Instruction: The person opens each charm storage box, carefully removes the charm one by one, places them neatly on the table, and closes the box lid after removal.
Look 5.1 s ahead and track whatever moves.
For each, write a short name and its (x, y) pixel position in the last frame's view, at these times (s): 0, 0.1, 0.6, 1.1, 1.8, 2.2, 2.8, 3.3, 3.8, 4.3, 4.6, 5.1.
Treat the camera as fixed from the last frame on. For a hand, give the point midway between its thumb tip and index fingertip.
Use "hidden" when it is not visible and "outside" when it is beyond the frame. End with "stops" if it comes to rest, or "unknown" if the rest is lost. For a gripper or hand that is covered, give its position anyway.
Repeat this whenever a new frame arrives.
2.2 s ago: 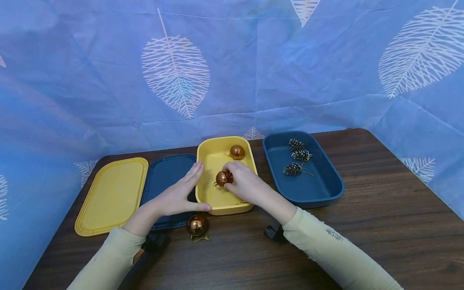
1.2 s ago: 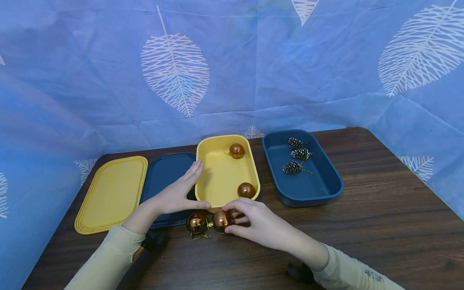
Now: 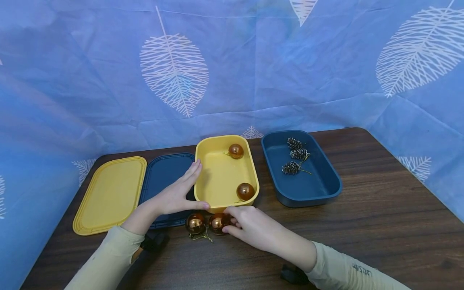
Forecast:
copper ball ornament: (245, 192) (245, 192) (245, 192) (245, 192) (243, 192) (241, 191) (234, 186) (237, 194) (243, 211) (242, 223) stops
right hand: (228, 224) (228, 224) (230, 222) (239, 190) (242, 186) (241, 193) (239, 184) (244, 192) (249, 209) (248, 221) stops

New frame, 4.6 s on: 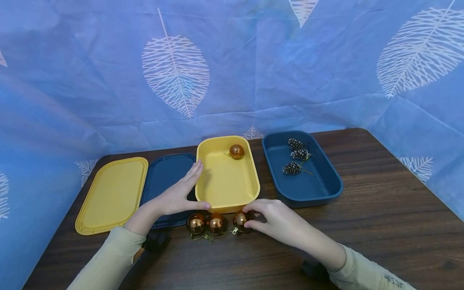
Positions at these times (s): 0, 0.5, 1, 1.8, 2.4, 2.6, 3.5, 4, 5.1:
right hand: (249, 220) (249, 220) (250, 220) (251, 222) (251, 205) (250, 187) (236, 152) (235, 149) (235, 158)

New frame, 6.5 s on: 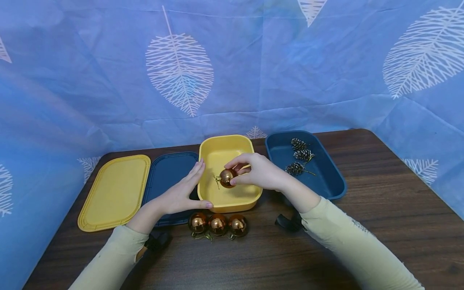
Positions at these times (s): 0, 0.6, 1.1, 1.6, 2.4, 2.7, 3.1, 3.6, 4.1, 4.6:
copper ball ornament: (228, 178) (246, 200) (260, 213) stops
right hand: (233, 175) (251, 197) (264, 210) (267, 215) (267, 214) (265, 215) (265, 214) (265, 214) (270, 210) (281, 198)

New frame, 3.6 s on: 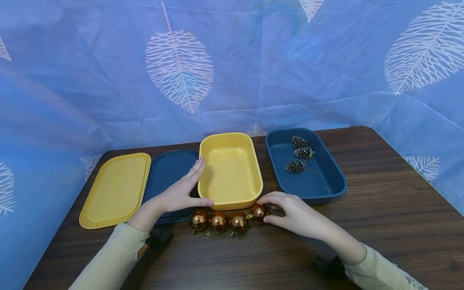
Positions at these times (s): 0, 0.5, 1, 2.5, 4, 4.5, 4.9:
right hand: (265, 212) (270, 207) (281, 196) (326, 171) unknown

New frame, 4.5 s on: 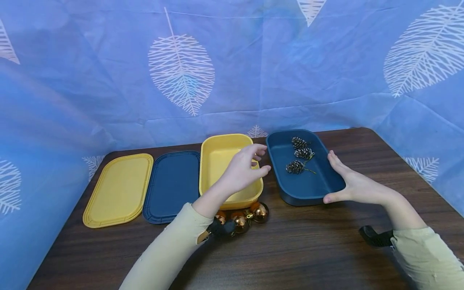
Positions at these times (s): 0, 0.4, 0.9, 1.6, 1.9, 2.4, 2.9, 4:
pine cone ornament: (296, 168) (296, 168) (296, 168) (300, 166) (300, 167) (306, 171) (311, 167) (222, 216)
left hand: (274, 157) (291, 157) (307, 157) (308, 163) (306, 163) (312, 168) (317, 166) (228, 214)

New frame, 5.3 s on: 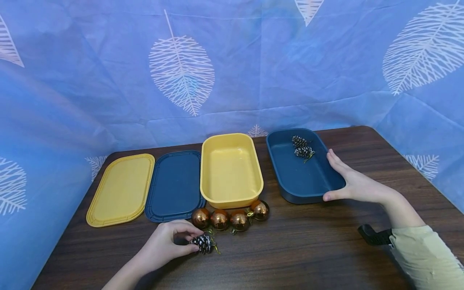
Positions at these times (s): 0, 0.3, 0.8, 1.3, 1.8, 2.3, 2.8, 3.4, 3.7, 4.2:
pine cone ornament: (304, 152) (304, 152) (304, 152) (304, 152) (304, 152) (304, 152) (304, 152) (308, 153) (310, 155) (313, 159)
left hand: (207, 242) (207, 241) (207, 236) (225, 196) (270, 155) (304, 137) (315, 138) (312, 150) (313, 156) (317, 162)

